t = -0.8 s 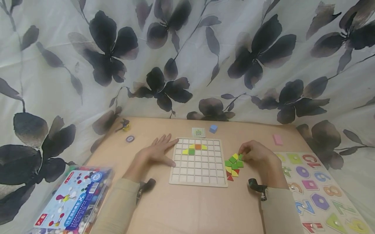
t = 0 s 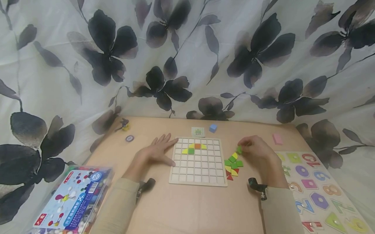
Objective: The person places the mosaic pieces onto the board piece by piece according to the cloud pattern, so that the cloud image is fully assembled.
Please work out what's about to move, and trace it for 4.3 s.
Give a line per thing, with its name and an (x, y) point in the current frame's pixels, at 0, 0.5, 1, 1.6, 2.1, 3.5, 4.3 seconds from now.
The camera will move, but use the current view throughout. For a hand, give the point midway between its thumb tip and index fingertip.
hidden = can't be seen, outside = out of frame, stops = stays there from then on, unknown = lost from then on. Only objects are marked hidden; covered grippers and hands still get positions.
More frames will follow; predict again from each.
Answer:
green square tile: (239, 150) (232, 141) (220, 138) (207, 140) (202, 145) (197, 151) (198, 151)
right hand: (240, 148) (234, 141) (221, 138) (206, 141) (202, 146) (197, 151) (199, 146)

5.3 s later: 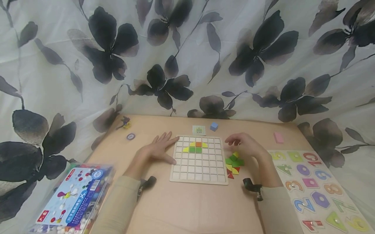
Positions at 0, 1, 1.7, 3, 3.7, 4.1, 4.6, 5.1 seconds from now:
green square tile: (233, 158) (233, 158) (232, 156) (226, 150) (215, 146) (210, 146) (206, 149) (205, 150)
right hand: (228, 146) (232, 158) (231, 157) (224, 148) (215, 145) (210, 147) (205, 150) (205, 150)

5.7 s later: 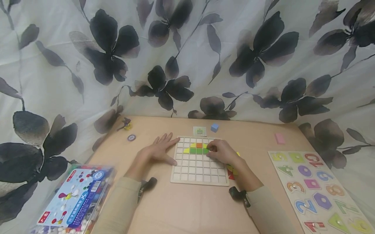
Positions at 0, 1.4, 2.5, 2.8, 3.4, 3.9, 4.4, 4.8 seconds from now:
yellow triangle tile: hidden (237, 155) (237, 154) (236, 154) (234, 153) (228, 147) (220, 145) (214, 146)
right hand: (206, 152) (231, 144) (236, 156) (236, 156) (234, 153) (227, 146) (219, 143) (214, 145)

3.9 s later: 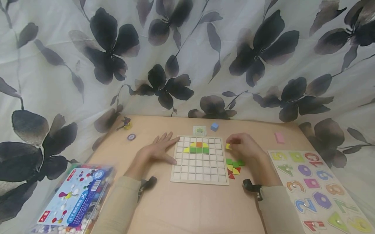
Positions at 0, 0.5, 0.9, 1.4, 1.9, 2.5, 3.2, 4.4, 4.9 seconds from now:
yellow triangle tile: (228, 146) (220, 145) (214, 146) (212, 150) stops
right hand: (227, 145) (219, 143) (214, 144) (211, 149) (210, 151) (210, 152) (216, 146) (234, 172) (234, 173)

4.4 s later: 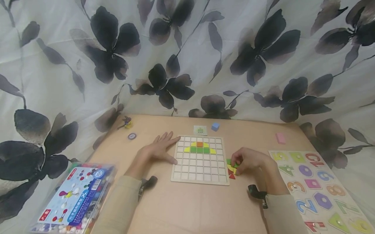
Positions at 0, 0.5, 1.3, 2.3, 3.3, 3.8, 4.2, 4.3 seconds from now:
yellow triangle tile: (235, 172) (235, 170) (234, 168) (228, 156) (214, 148) (204, 149) (195, 148) (192, 149)
right hand: (234, 172) (235, 173) (234, 170) (225, 158) (211, 151) (203, 150) (195, 148) (193, 148)

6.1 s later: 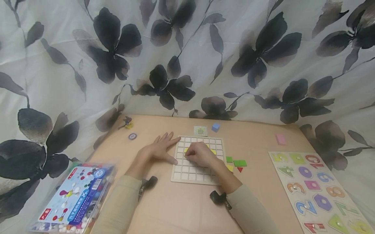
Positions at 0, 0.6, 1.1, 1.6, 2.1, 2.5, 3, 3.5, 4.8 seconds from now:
green square tile: (229, 159) (229, 159) (229, 159) (229, 159) (229, 159) (229, 159) (229, 159) (229, 159) (225, 143)
right hand: (185, 158) (185, 158) (185, 157) (198, 146) (214, 144) (226, 149) (227, 158) (227, 159) (225, 143)

